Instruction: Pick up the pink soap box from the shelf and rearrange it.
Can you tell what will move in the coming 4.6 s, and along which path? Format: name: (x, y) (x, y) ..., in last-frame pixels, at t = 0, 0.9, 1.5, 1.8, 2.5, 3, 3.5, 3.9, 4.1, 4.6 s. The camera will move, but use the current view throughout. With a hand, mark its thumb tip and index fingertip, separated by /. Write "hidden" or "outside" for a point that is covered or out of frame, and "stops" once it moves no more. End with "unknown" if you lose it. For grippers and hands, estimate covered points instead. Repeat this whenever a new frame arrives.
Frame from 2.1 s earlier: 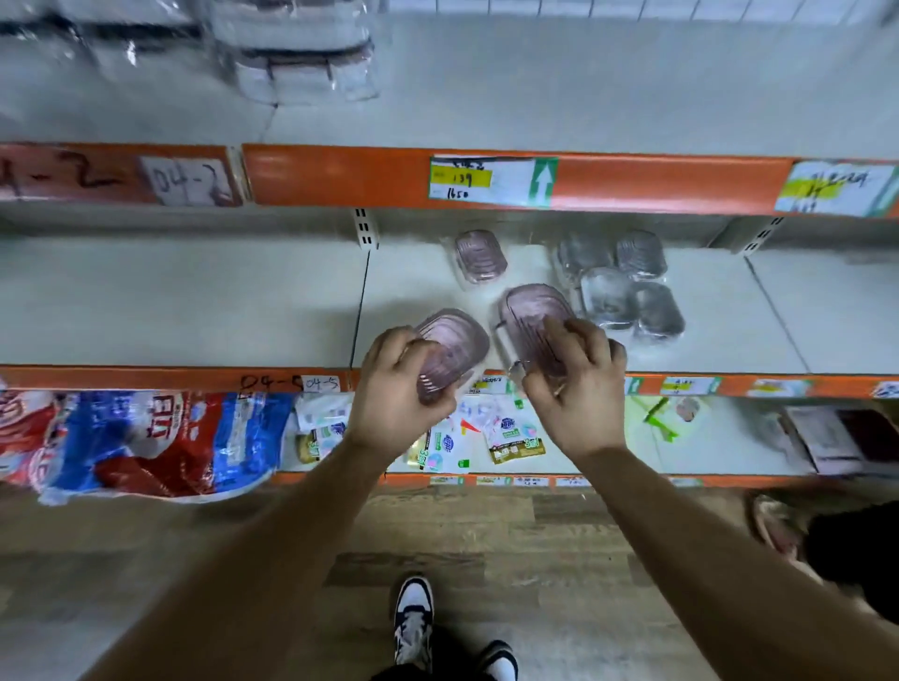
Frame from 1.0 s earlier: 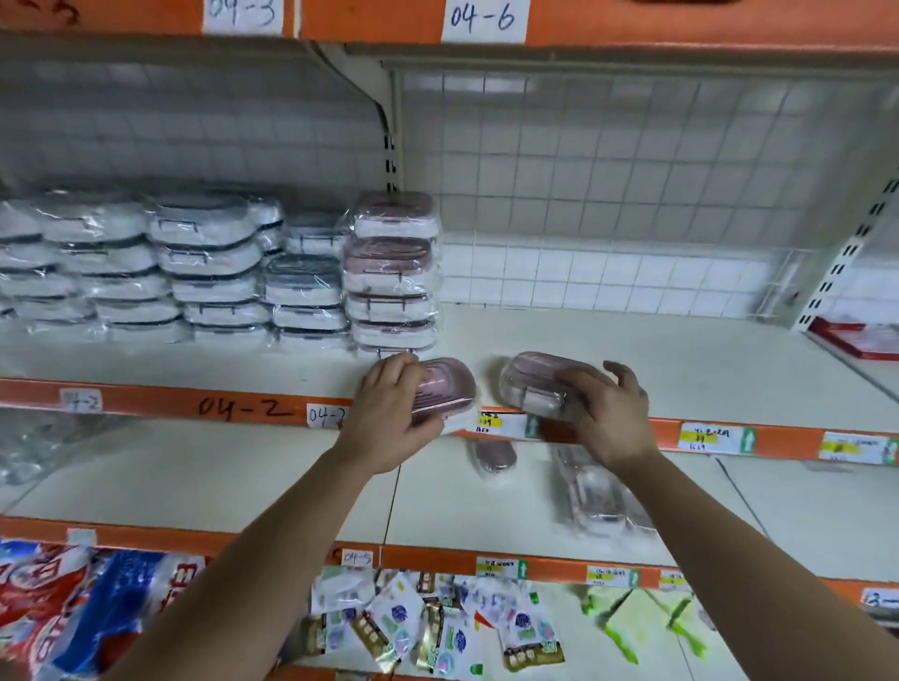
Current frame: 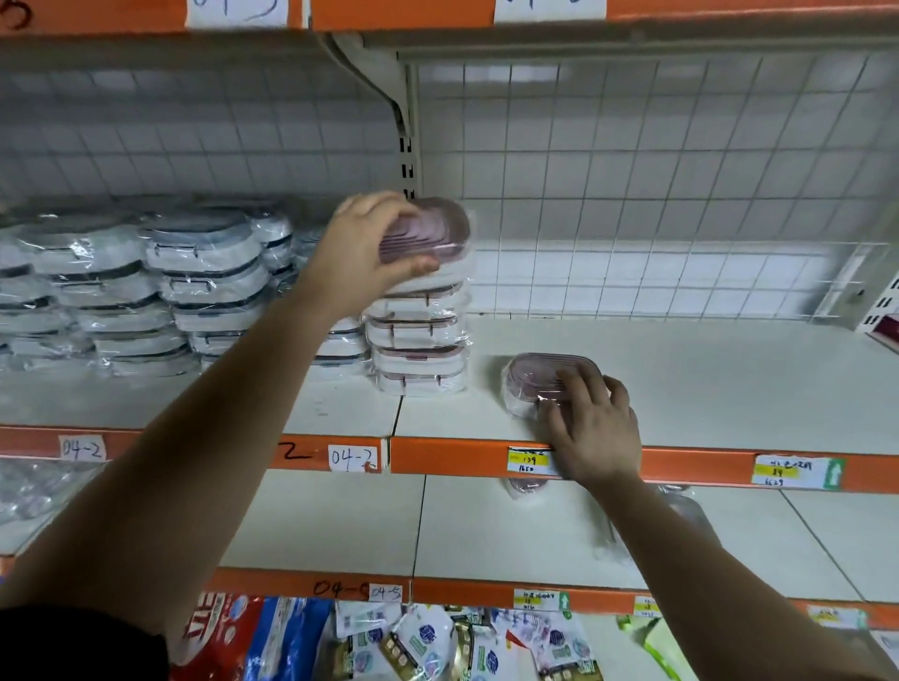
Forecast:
pink-lidded soap box: (545, 385) (533, 365) (505, 332) (505, 332) (535, 339) stops
pink-lidded soap box: (525, 486) (525, 486) (525, 486) (525, 486) (525, 486) (525, 486) (525, 486) (533, 471) (536, 492) (581, 553)
gray-lidded soap box: (641, 516) (641, 516) (641, 516) (641, 516) (641, 516) (641, 516) (641, 516) (635, 509) (634, 519) (694, 582)
left hand: (438, 260)/(415, 213) (504, 412)/(491, 423) (494, 408)/(482, 419) (494, 409)/(482, 418) (576, 513)/(561, 499) (558, 599)/(547, 570) (544, 491)/(531, 464) (557, 485)/(531, 467) (547, 509)/(528, 489) (588, 577)/(559, 551)
right hand: (552, 403)/(559, 384) (554, 377)/(544, 358) (526, 343)/(515, 328) (524, 339)/(525, 317) (695, 474)/(683, 470) (678, 596)/(676, 586) (626, 526)/(635, 523) (623, 526)/(634, 526) (626, 539)/(638, 532) (689, 609)/(700, 593)

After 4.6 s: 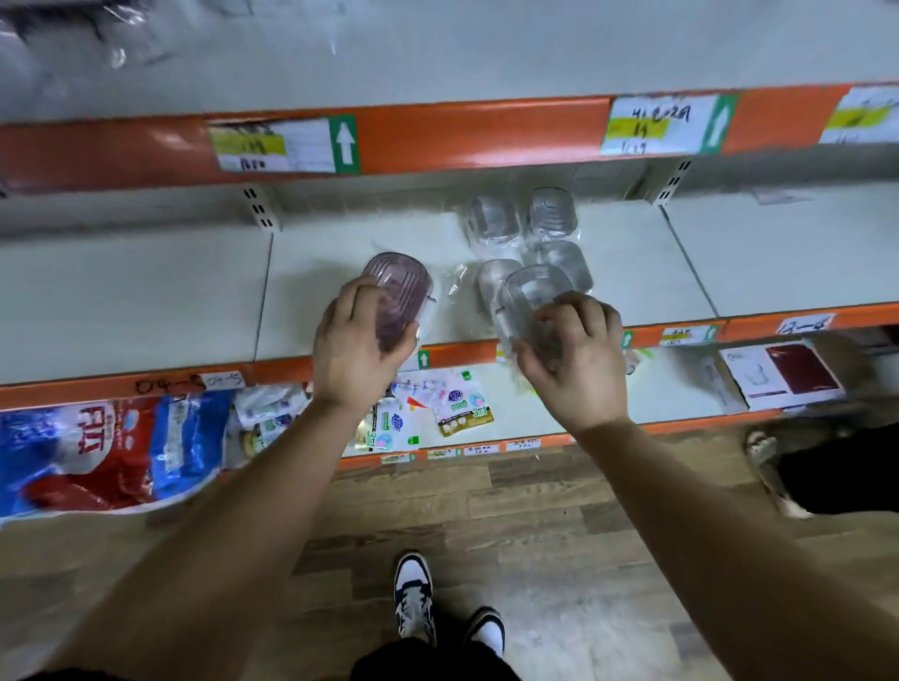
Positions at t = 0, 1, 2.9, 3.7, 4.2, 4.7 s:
pink-lidded soap box: (395, 296) (223, 12) outside outside outside outside
gray-lidded soap box: (535, 312) (523, 57) (485, 11) (484, 12) (478, 8) outside
left hand: (413, 325)/(384, 303) (281, 127)/(247, 36) outside outside outside outside/(316, 32)
right hand: (523, 339)/(541, 323) (546, 59)/(548, 46) outside/(520, 2) outside/(519, 5) outside outside

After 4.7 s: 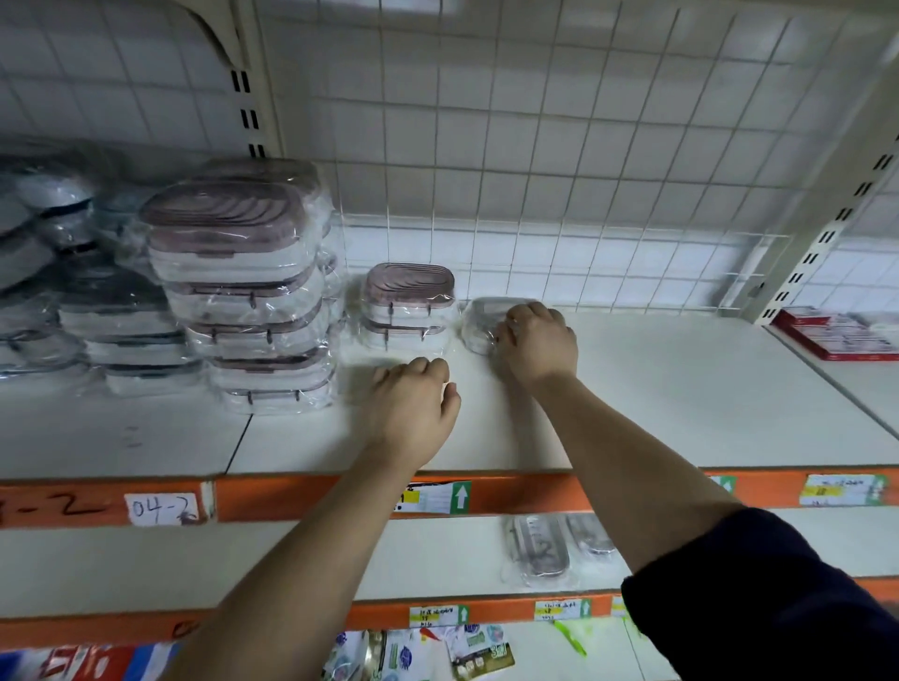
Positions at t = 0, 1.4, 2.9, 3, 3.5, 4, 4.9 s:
gray-lidded soap box: (494, 324) (482, 308) stops
gray-lidded soap box: (538, 546) (538, 546) (606, 625) (625, 651) (654, 543) (561, 425) (532, 355)
gray-lidded soap box: (590, 535) (590, 535) (695, 608) (723, 629) (813, 544) (676, 426) (657, 408)
left hand: (444, 385)/(434, 391) (586, 614)/(570, 607) outside/(598, 624) outside/(615, 649) (671, 624)/(635, 521) (566, 445)/(542, 390) (542, 367)/(515, 333)
right hand: (509, 324)/(513, 323) (683, 570)/(669, 563) (699, 642)/(700, 610) (729, 670)/(727, 628) (840, 596)/(827, 534) (732, 446)/(693, 419) (660, 425)/(668, 399)

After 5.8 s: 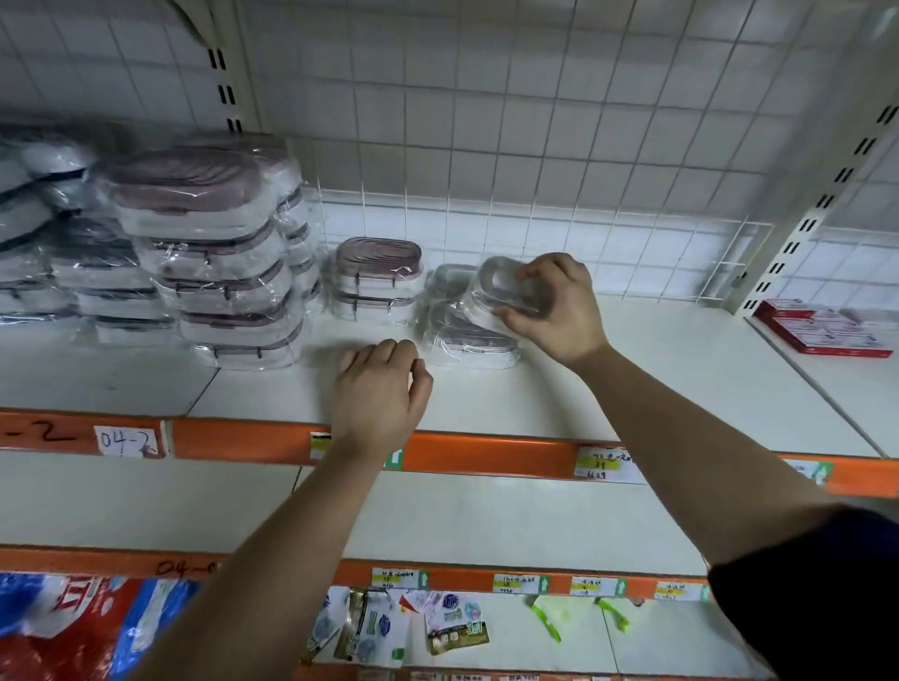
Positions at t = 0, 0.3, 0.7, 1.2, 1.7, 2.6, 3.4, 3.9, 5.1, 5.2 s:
gray-lidded soap box: (506, 292) (470, 258) (462, 269) (470, 263) stops
gray-lidded soap box: (517, 466) (517, 466) (517, 466) (517, 466) (517, 466) (508, 447) (507, 521) (552, 595) (512, 414) (512, 413)
gray-lidded soap box: (566, 469) (566, 469) (566, 469) (566, 469) (566, 469) (555, 454) (581, 528) (676, 613) (632, 392) (629, 389)
left hand: (407, 363)/(402, 376) (412, 362)/(407, 376) (412, 362)/(408, 376) (422, 370)/(419, 374) (540, 581)/(530, 583) (518, 473)/(507, 443) (515, 552)/(492, 516) (537, 641)/(526, 576) (532, 436)/(490, 394) (529, 432)/(491, 391)
right hand: (499, 314)/(519, 286) (465, 276)/(480, 252) (459, 276)/(468, 258) (537, 334)/(539, 316) (648, 561)/(639, 544) (541, 470)/(551, 443) (573, 544)/(586, 520) (662, 635)/(664, 596) (652, 412)/(635, 385) (644, 399)/(630, 384)

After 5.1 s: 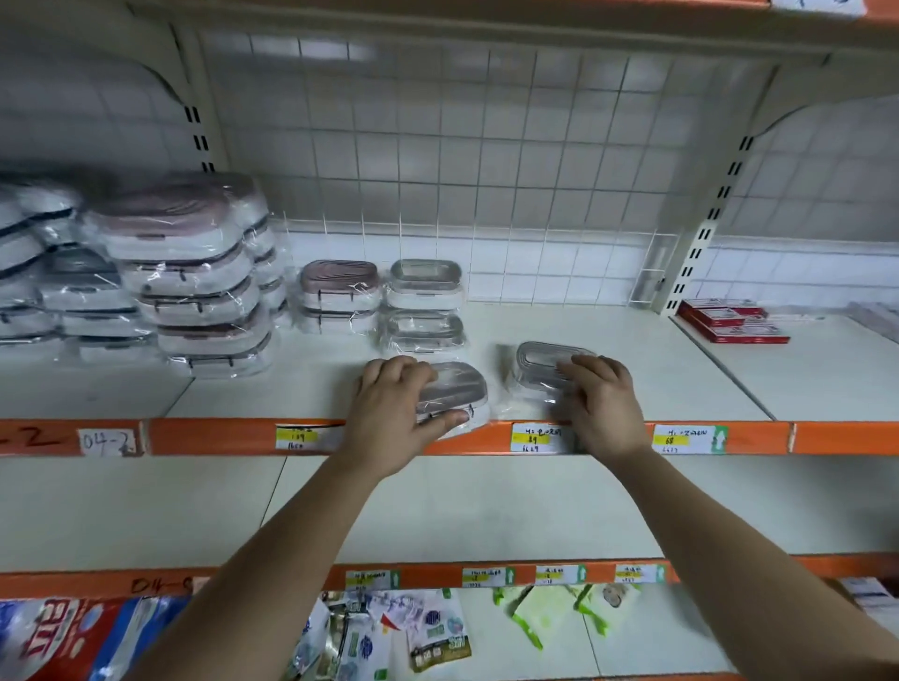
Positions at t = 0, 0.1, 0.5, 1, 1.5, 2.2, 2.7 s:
gray-lidded soap box: (449, 396) (449, 395) (445, 339) (436, 308) (426, 314) stops
gray-lidded soap box: (551, 372) (546, 368) (539, 362) (537, 360) (533, 363) (455, 264) (414, 256)
left hand: (465, 412)/(433, 383) (462, 408)/(434, 380) (447, 354)/(430, 315) (441, 316)/(425, 290) (398, 334)/(393, 329) (390, 358)/(389, 367) (392, 357)/(390, 368)
right hand: (575, 392)/(562, 372) (563, 379)/(558, 371) (548, 357)/(555, 358) (540, 360)/(552, 357) (529, 370)/(538, 354) (454, 267)/(471, 255) (416, 261)/(427, 247)

